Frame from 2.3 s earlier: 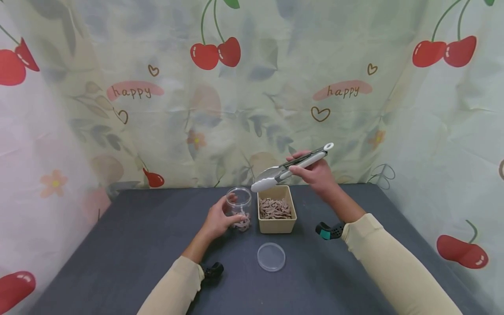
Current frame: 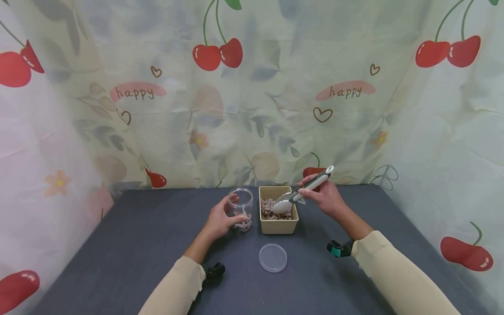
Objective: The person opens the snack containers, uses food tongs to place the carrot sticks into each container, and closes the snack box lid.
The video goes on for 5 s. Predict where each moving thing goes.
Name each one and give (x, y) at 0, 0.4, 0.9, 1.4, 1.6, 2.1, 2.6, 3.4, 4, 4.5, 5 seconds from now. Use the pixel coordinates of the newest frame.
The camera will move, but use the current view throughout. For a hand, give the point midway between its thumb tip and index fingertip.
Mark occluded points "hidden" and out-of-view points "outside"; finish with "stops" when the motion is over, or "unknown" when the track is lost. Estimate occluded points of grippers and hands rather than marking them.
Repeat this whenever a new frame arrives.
metal tongs with white tips: (302, 190) (303, 186) (305, 181) (308, 177) (308, 174) (307, 168) (296, 163) (277, 166) (270, 170) (269, 171) (265, 172)
bunch of pale snack strips: (276, 209) (274, 205) (274, 200) (273, 194) (272, 190) (267, 184) (254, 182) (239, 190) (236, 194) stops
right hand: (299, 185) (300, 181) (301, 177) (303, 173) (304, 170) (304, 164) (293, 160) (274, 163) (268, 166) (266, 167) (264, 169)

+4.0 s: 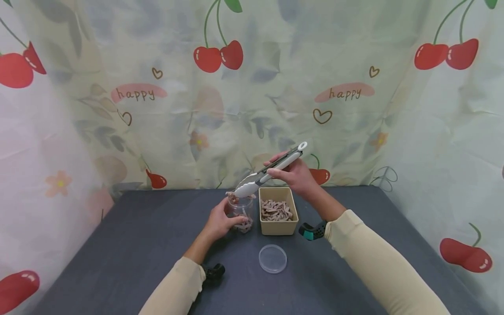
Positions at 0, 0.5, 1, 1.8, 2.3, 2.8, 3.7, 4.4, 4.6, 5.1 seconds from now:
metal tongs with white tips: (270, 171) (269, 172) (265, 173) (262, 178) (262, 178) (266, 173) (284, 167) (295, 178) (295, 183) (293, 188)
bunch of pale snack strips: (236, 195) (236, 196) (237, 197) (237, 200) (237, 203) (241, 215) hidden hidden hidden hidden
right hand: (268, 167) (266, 168) (264, 169) (258, 176) (259, 175) (264, 169) (281, 163) (293, 173) (293, 178) (291, 183)

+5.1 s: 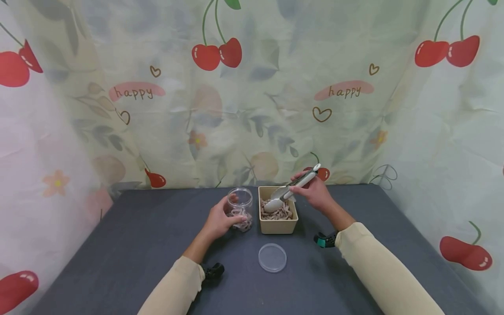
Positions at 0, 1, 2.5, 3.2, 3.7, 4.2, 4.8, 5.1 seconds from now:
metal tongs with white tips: (292, 187) (290, 187) (303, 174) (300, 184) (303, 180) (306, 176) (307, 170) (304, 166)
bunch of pale snack strips: hidden (271, 205) (270, 188) (269, 198) (269, 191) (269, 186) (268, 178) (263, 174)
right hand: (290, 182) (286, 184) (299, 171) (296, 179) (300, 176) (303, 172) (304, 165) (301, 161)

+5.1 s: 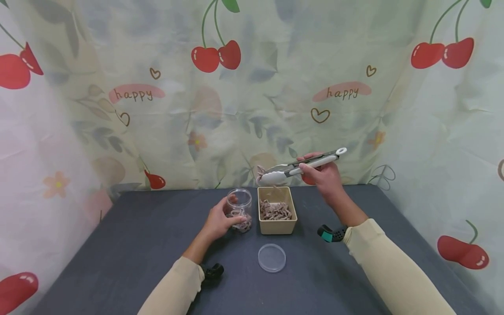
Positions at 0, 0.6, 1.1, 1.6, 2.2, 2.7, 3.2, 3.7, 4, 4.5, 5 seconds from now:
metal tongs with white tips: (302, 166) (288, 160) (276, 163) (275, 171) (275, 176) (270, 177) (267, 178) (274, 173) (279, 171) (288, 170) (295, 176)
bunch of pale snack strips: (262, 175) (246, 170) (235, 173) (235, 183) (237, 191) (236, 195) (237, 200) (240, 212) hidden hidden hidden
right hand: (299, 162) (286, 156) (274, 159) (274, 167) (274, 171) (268, 173) (265, 174) (271, 170) (276, 167) (286, 165) (293, 171)

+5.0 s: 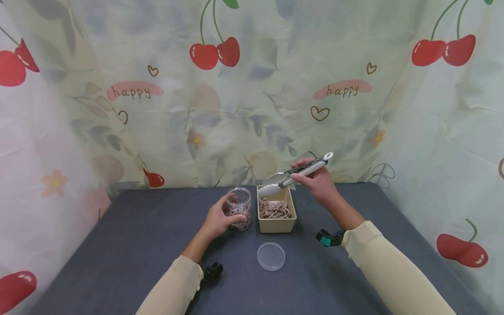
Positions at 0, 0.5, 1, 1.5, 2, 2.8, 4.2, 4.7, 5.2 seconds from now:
metal tongs with white tips: (295, 174) (294, 189) (294, 192) (294, 191) (294, 190) (296, 187) (296, 169) (284, 172) (276, 176)
bunch of pale snack strips: hidden hidden hidden (269, 206) (269, 205) (268, 202) (257, 182) (245, 186) (238, 193)
right hand: (292, 170) (291, 183) (292, 187) (291, 186) (290, 186) (293, 182) (293, 165) (283, 167) (274, 171)

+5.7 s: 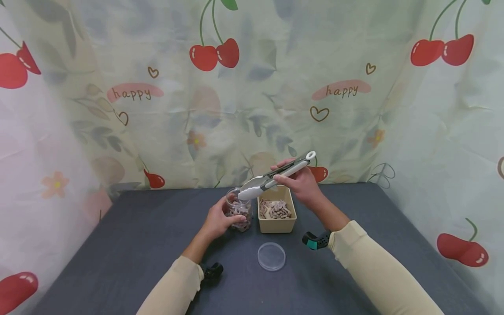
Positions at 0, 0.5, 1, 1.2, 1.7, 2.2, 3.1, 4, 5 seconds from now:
metal tongs with white tips: (276, 176) (276, 174) (277, 174) (278, 174) (276, 172) (267, 178) (260, 182) (259, 183) (268, 162)
clear plastic jar: (239, 210) (239, 210) (239, 210) (238, 209) (230, 210) stops
single pale snack strip: hidden (254, 207) (254, 207) (254, 207) (254, 207) (254, 207) (254, 207) (253, 208) (241, 184)
left hand: (241, 204) (241, 205) (241, 204) (240, 205) (232, 205) stops
right hand: (274, 171) (274, 170) (275, 169) (276, 168) (274, 167) (265, 174) (256, 180) (255, 181) (265, 158)

